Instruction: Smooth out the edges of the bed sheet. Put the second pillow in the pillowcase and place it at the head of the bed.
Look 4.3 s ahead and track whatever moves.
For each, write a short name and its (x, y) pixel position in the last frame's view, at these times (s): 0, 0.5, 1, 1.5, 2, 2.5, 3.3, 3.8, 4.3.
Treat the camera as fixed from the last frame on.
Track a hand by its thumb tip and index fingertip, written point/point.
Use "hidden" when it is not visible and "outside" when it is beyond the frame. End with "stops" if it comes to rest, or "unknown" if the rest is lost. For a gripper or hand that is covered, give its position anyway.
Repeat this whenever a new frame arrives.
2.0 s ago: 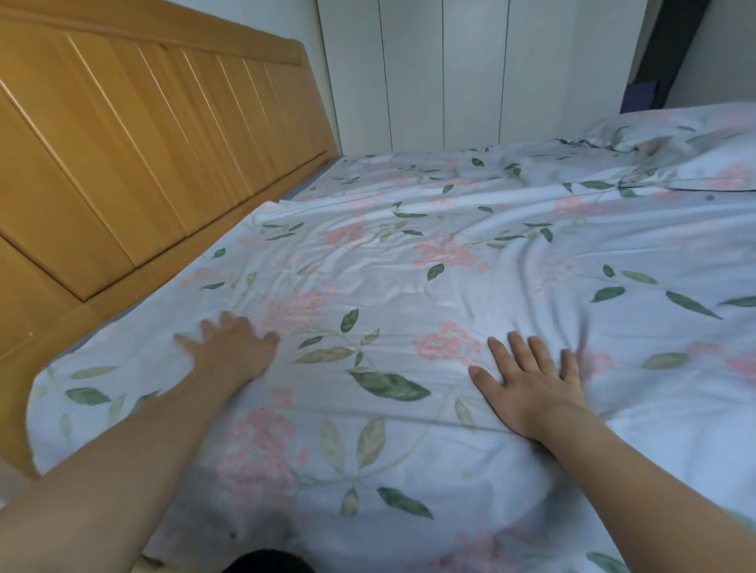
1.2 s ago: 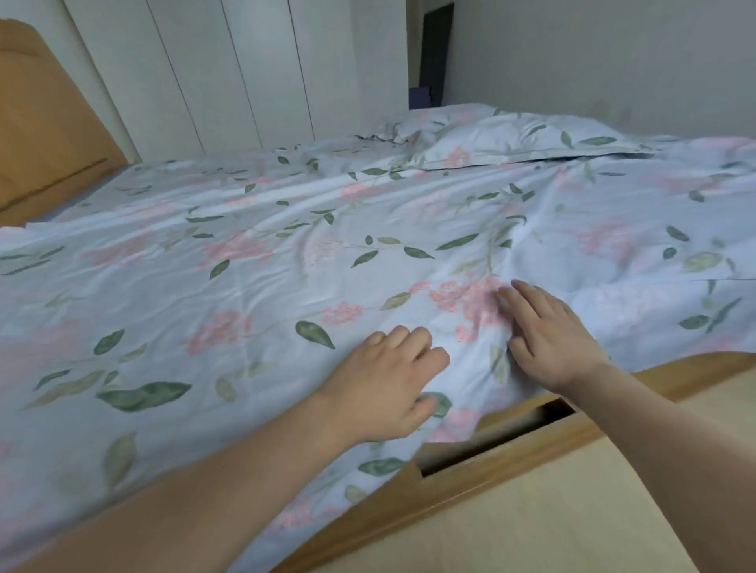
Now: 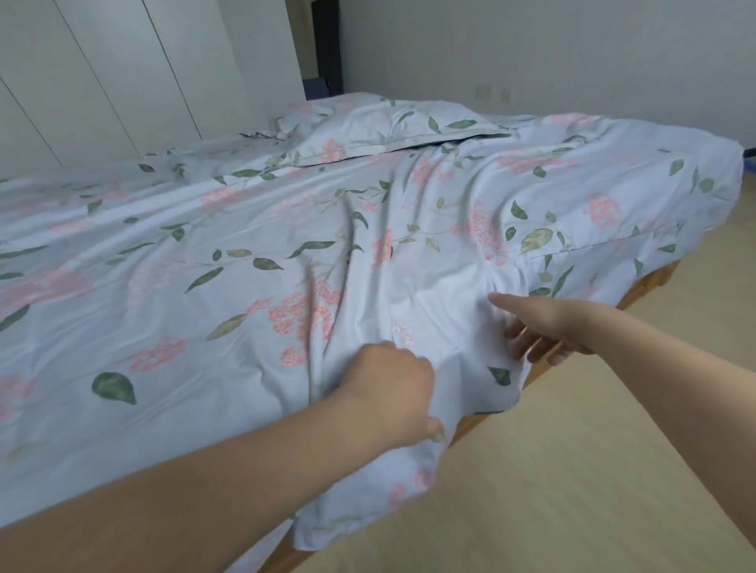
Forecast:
floral bed sheet: (319, 266) (312, 249) (353, 223) (401, 133) (422, 119) (453, 141) (434, 84) (423, 92) (241, 221)
left hand: (437, 404)/(410, 372) (518, 345)/(487, 359) (479, 259)/(462, 246) (498, 283)/(480, 263) (575, 168)/(560, 186) (599, 191)/(583, 205) (535, 112)/(541, 107) (480, 110)/(486, 114) (468, 84)/(466, 91)
right hand: (489, 298)/(507, 344) (583, 275)/(587, 288) (562, 241)/(552, 259) (698, 184)/(683, 194) (668, 177)/(665, 170) (648, 185)/(640, 184) (579, 90)/(567, 101) (533, 107)/(532, 121) (537, 72)/(534, 91)

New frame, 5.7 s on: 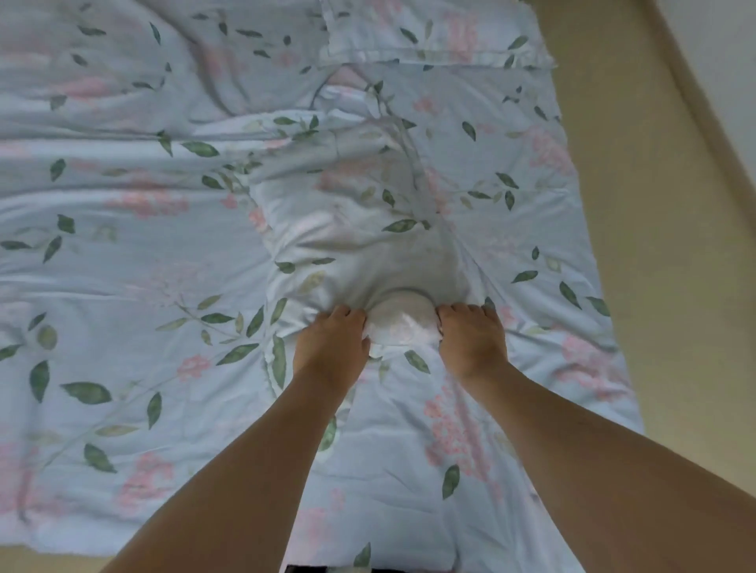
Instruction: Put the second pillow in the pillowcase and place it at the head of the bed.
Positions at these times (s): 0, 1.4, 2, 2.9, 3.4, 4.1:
pillow in floral pillowcase: (360, 236) outside outside outside outside outside

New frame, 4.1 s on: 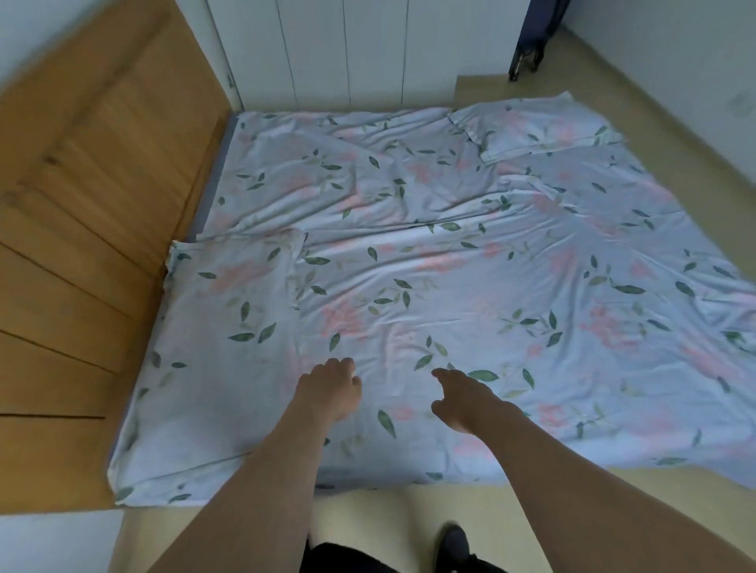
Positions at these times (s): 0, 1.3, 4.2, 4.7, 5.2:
floral bed sheet: (449, 278) (449, 278) outside (732, 245) (747, 206)
left hand: (355, 371)/(350, 369) outside outside (753, 285)/(746, 289) outside
right hand: (439, 398)/(435, 367) outside outside (723, 254)/(724, 262) (732, 239)/(747, 237)

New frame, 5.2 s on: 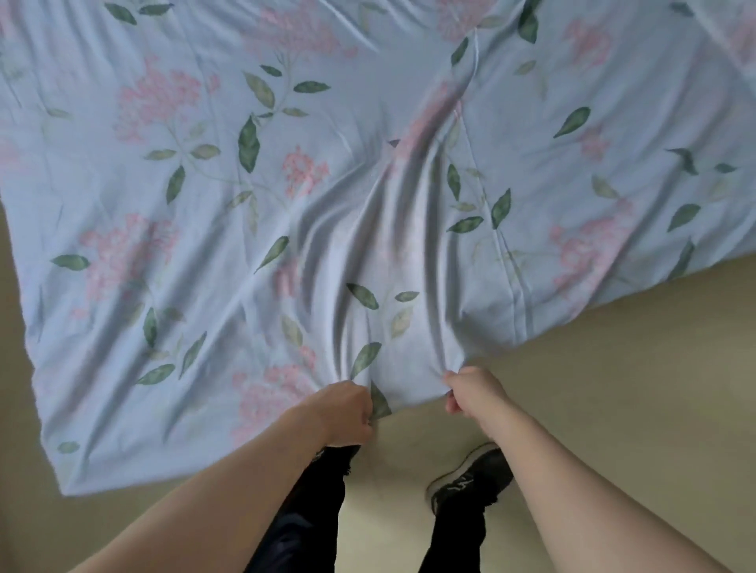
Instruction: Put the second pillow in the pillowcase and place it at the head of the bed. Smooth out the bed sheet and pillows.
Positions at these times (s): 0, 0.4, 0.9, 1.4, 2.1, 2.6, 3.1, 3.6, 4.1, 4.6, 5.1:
floral bed sheet: (331, 177) (494, 126) (545, 97) (659, 60) outside outside outside (282, 36) stops
left hand: (357, 426)/(345, 422) (440, 416)/(435, 409) (587, 301)/(570, 297) (607, 294)/(599, 299) outside outside outside outside outside outside outside
right hand: (448, 374)/(448, 397) (561, 413)/(571, 429) (645, 251)/(636, 275) (690, 278)/(688, 289) outside outside outside outside outside outside outside

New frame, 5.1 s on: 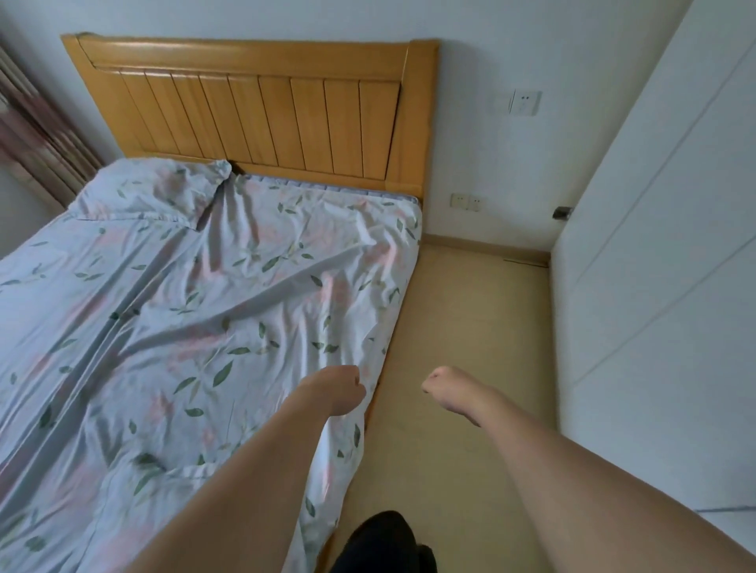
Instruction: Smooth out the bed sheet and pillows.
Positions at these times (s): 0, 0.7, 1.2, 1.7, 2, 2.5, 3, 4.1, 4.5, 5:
floral bed sheet: (177, 343) (177, 343) (177, 343) (177, 343) (177, 343) (177, 343) (246, 227) (267, 235) (278, 236) (297, 235)
left hand: (358, 382)/(352, 383) (429, 196)/(426, 203) (400, 152)/(396, 162) (333, 121)/(332, 130) (296, 120)/(292, 127) (290, 196)/(267, 202) (290, 210)/(271, 217) (294, 206)/(274, 208) (305, 212)/(287, 214) (326, 215)/(310, 216)
right hand: (430, 385)/(429, 391) (465, 182)/(470, 174) (437, 137)/(437, 148) (370, 117)/(371, 109) (313, 118)/(315, 111) (283, 185)/(279, 180) (288, 201)/(284, 194) (294, 196)/(292, 189) (309, 201)/(306, 191) (332, 201)/(331, 194)

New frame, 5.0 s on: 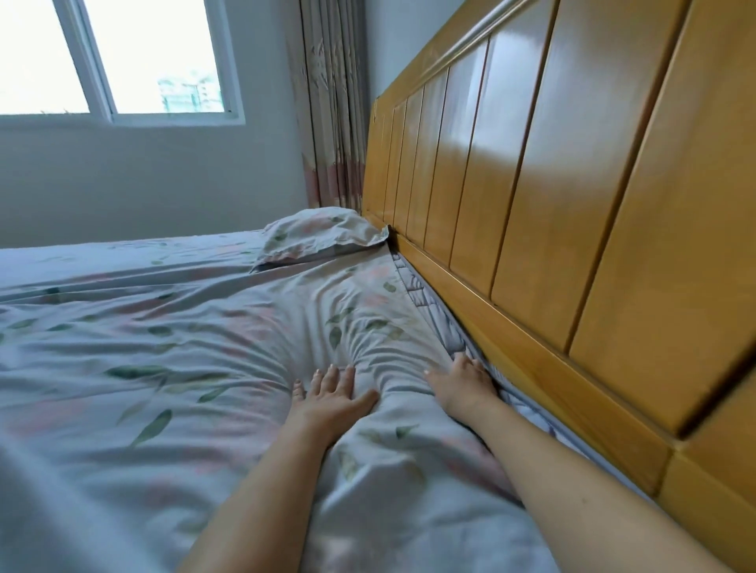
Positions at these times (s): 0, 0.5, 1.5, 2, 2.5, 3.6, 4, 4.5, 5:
floral bed sheet: (213, 366) (166, 434) (162, 470) (183, 403) (231, 411) (276, 382) (275, 390) (300, 417) (295, 516)
left hand: (373, 391)/(350, 363) (403, 510)/(383, 495) (446, 517)/(456, 515) (401, 426)/(423, 444) (472, 339)/(454, 335) (483, 358)/(492, 363) (515, 409)/(517, 386) (544, 430)/(504, 385) (662, 475)/(630, 471)
right hand: (428, 370)/(461, 358) (516, 409)/(509, 406) (601, 463)/(587, 437) (587, 476)/(600, 486) (622, 476)/(643, 492) (614, 498)/(635, 533) (576, 468)/(574, 461) outside unknown

